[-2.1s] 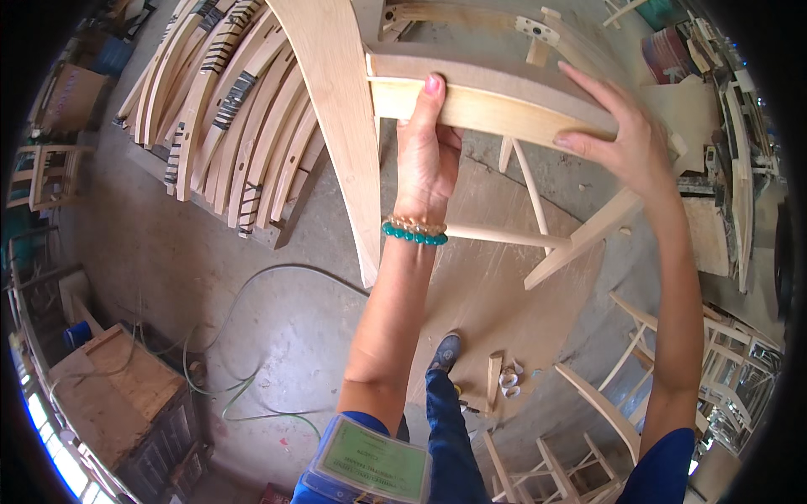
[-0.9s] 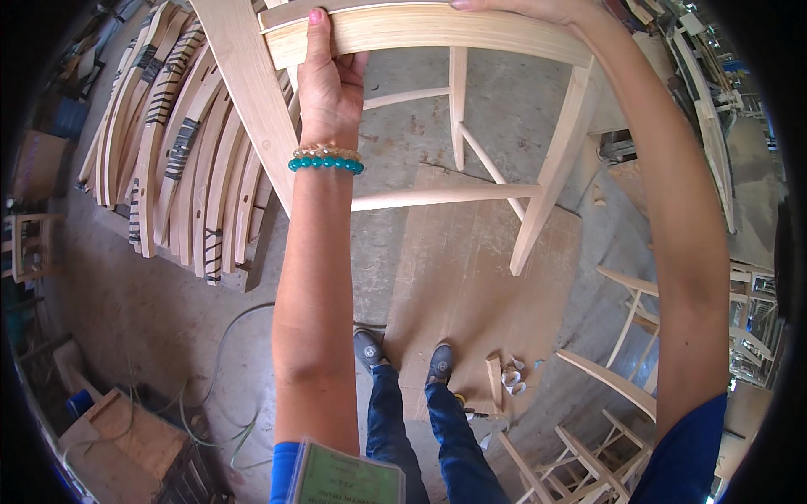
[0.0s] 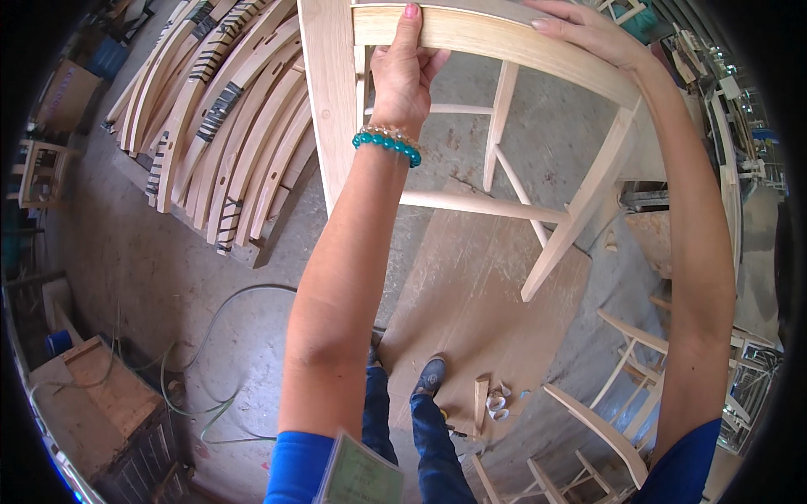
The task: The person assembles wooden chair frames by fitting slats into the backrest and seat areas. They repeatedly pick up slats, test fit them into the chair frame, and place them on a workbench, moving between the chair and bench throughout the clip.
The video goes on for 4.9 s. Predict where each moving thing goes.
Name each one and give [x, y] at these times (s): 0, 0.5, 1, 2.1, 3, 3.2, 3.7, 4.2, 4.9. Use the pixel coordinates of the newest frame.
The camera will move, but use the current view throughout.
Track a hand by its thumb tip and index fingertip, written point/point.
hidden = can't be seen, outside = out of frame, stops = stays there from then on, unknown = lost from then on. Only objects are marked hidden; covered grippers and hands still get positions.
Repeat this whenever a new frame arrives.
left hand: [418, 8]/[422, 5] [412, 5]/[424, 7] [412, 7]/[427, 9] [422, 31]/outside outside [434, 23]/outside [425, 19]/outside [430, 28]/outside [427, 46]/outside
right hand: [537, 26]/[527, 8] [536, 26]/[528, 7] [544, 33]/[530, 8] [532, 66]/outside [535, 45]/[547, 3] [528, 42]/[542, 5] [527, 35]/outside [518, 68]/[552, 10] [539, 68]/[555, 9]

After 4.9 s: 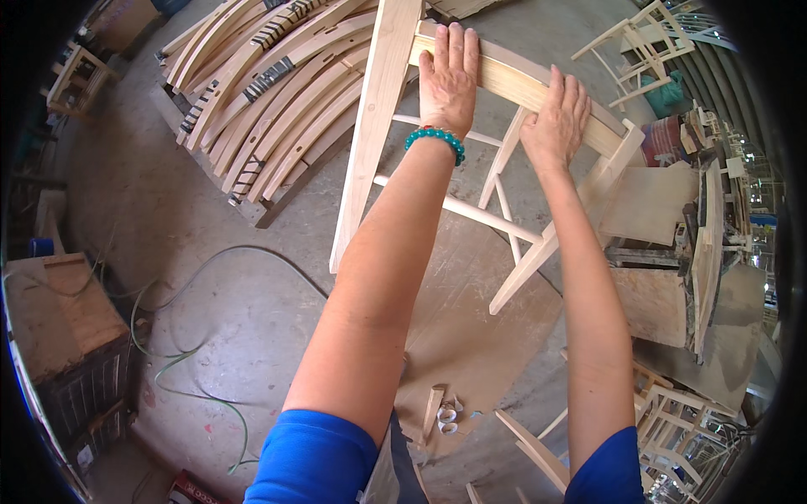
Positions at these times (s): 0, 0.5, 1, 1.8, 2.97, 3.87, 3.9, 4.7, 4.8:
short wooden slat: [514, 83] [515, 157] [453, 326] [395, 329] [398, 367] [376, 385] [375, 386] [297, 449] [324, 450]
left hand: [458, 76]/[470, 27] [441, 151]/[461, 90] [395, 324]/[416, 267] [408, 381]/[356, 353] [419, 391]/[421, 387] [368, 386]/[379, 380] [365, 390]/[376, 384] [350, 409]/[353, 403] [379, 413]/[380, 407]
right hand: [536, 108]/[556, 67] [536, 183]/[557, 139] [472, 334]/[502, 291] [412, 349]/[423, 313] [409, 350]/[428, 325] [389, 359]/[414, 345] [386, 359]/[411, 344] [375, 387]/[389, 354] [380, 423]/[397, 389]

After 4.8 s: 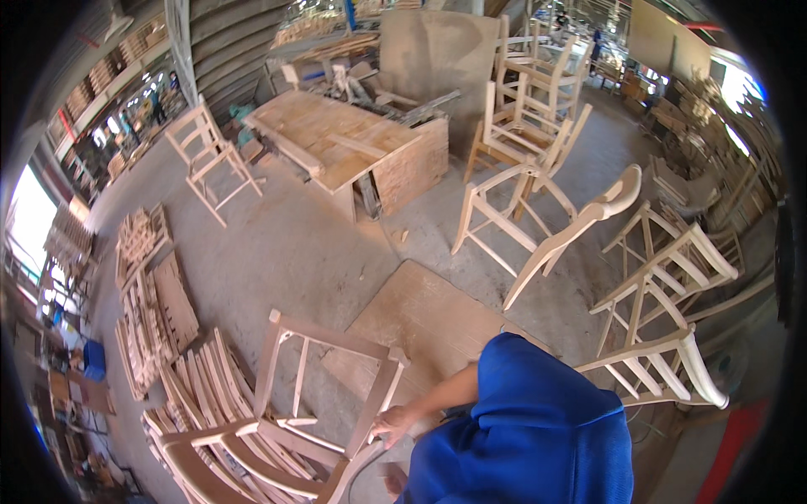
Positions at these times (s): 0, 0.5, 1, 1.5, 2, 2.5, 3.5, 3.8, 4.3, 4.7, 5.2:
short wooden slat: [404, 481] [398, 405] [390, 353] [375, 263] [349, 159] [313, 196] [273, 291] [268, 338] [280, 419] [306, 468] outside
medium-length wooden slat: [357, 145] [357, 145] [360, 137] [371, 133] [373, 130] [326, 175] [288, 268] [273, 309] [286, 404] [316, 461] outside
left hand: [380, 450]/[383, 447] [380, 405]/[376, 407] [379, 357]/[379, 361] [359, 262]/[365, 265] [341, 152]/[344, 152] [297, 188]/[305, 183] [267, 267]/[265, 268] [243, 322]/[255, 319] [244, 445]/[262, 413] [281, 500]/[286, 469] outside
right hand: [389, 450]/[377, 436] [414, 383]/[410, 377] [379, 161]/[381, 156] [380, 156]/[384, 156] [409, 166]/[403, 171] [378, 207]/[373, 212] [362, 280]/[368, 290] [356, 308]/[367, 318] [349, 345]/[371, 346] [356, 399]/[381, 391] outside/[396, 493]

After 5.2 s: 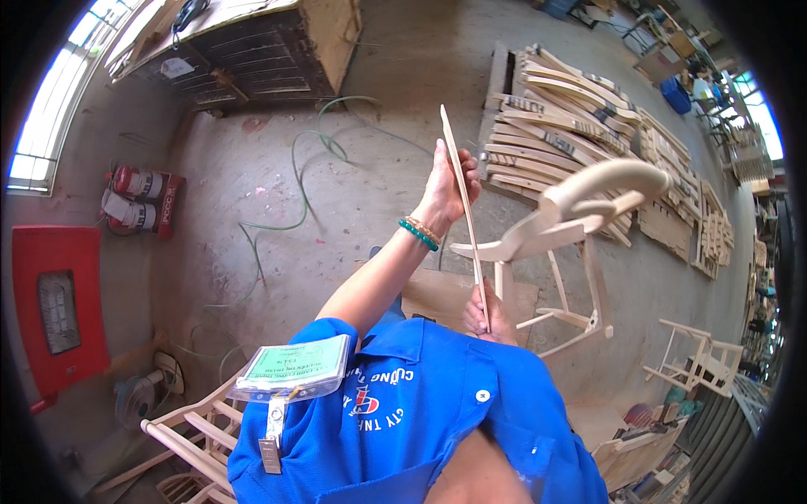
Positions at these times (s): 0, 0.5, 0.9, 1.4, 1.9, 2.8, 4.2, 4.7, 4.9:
short wooden slat: [454, 174] [363, 119] [369, 69] outside outside outside [254, 4] [254, 4] hidden
medium-length wooden slat: [468, 212] [386, 139] [385, 77] outside outside outside outside outside hidden
left hand: [435, 136]/[462, 155] [337, 83]/[355, 88] [349, 38]/[360, 39] outside outside outside outside/[229, 15] outside outside
right hand: [489, 280]/[481, 306] [417, 186]/[421, 207] [422, 99]/[424, 118] [463, 16]/[457, 27] outside outside outside outside outside

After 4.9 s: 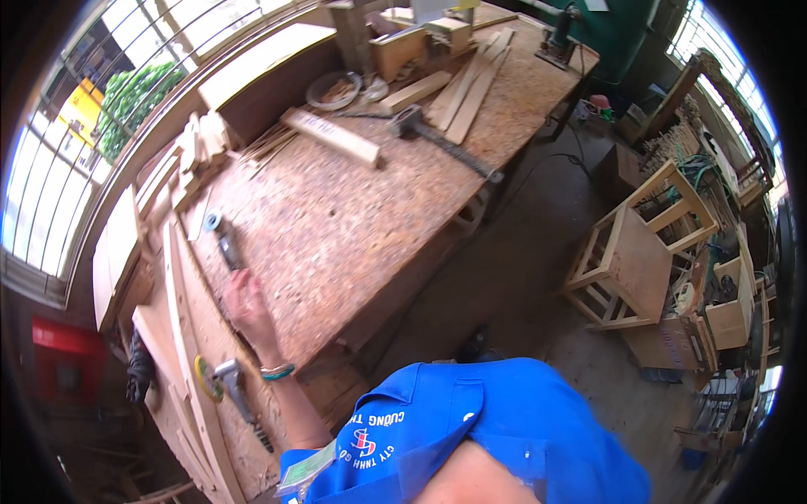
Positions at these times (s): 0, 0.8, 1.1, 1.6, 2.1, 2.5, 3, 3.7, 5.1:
long flat wooden slat: [478, 96] [477, 83] [494, 89] stops
wide wooden slat: hidden [462, 72] [462, 72] [462, 71] [480, 60] [479, 67] [482, 58] [522, 86] [518, 99]
left hand: [255, 281]/[247, 272] [454, 136]/[449, 125] [464, 123]/[463, 119] [438, 110]/[428, 102] [445, 106]/[442, 99] [444, 109]/[438, 101] [438, 88]/[439, 95] [433, 139]/[452, 153] [458, 145]/[473, 159]
right hand: [545, 383]/[544, 386] [566, 257]/[566, 261] [553, 233]/[552, 237] [550, 208]/[550, 210] [553, 190]/[553, 192] [556, 190]/[556, 193] [552, 150]/[550, 157] [543, 72]/[535, 78] [540, 91]/[537, 95]

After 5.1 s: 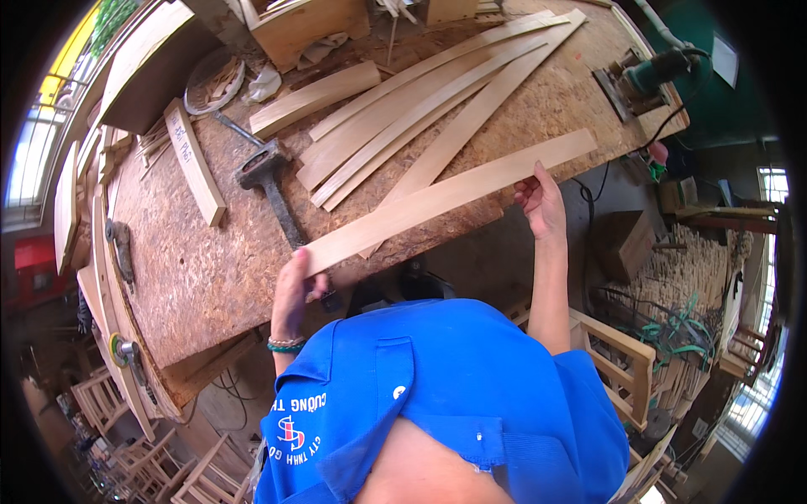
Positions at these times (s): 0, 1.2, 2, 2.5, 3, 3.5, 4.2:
wide wooden slat: [451, 193] [483, 174] [481, 174] [447, 164] stops
long narrow wooden slat: [416, 83] [416, 83] [430, 81] [458, 113] [475, 130] [495, 146] [515, 163]
long broad wooden slat: [410, 103] [454, 92] [451, 99] stops
left hand: [298, 248]/[324, 264] [346, 177]/[334, 172] [326, 132]/[335, 115] [304, 199]/[313, 183] [322, 231]/[317, 224] [332, 170]/[321, 152] [339, 150]/[328, 144]
right hand: [540, 164]/[530, 166] [529, 166]/[521, 165] [530, 166]/[521, 165] [486, 104]/[465, 107] [478, 115]/[459, 108] [506, 124]/[491, 116] [522, 147]/[509, 138]

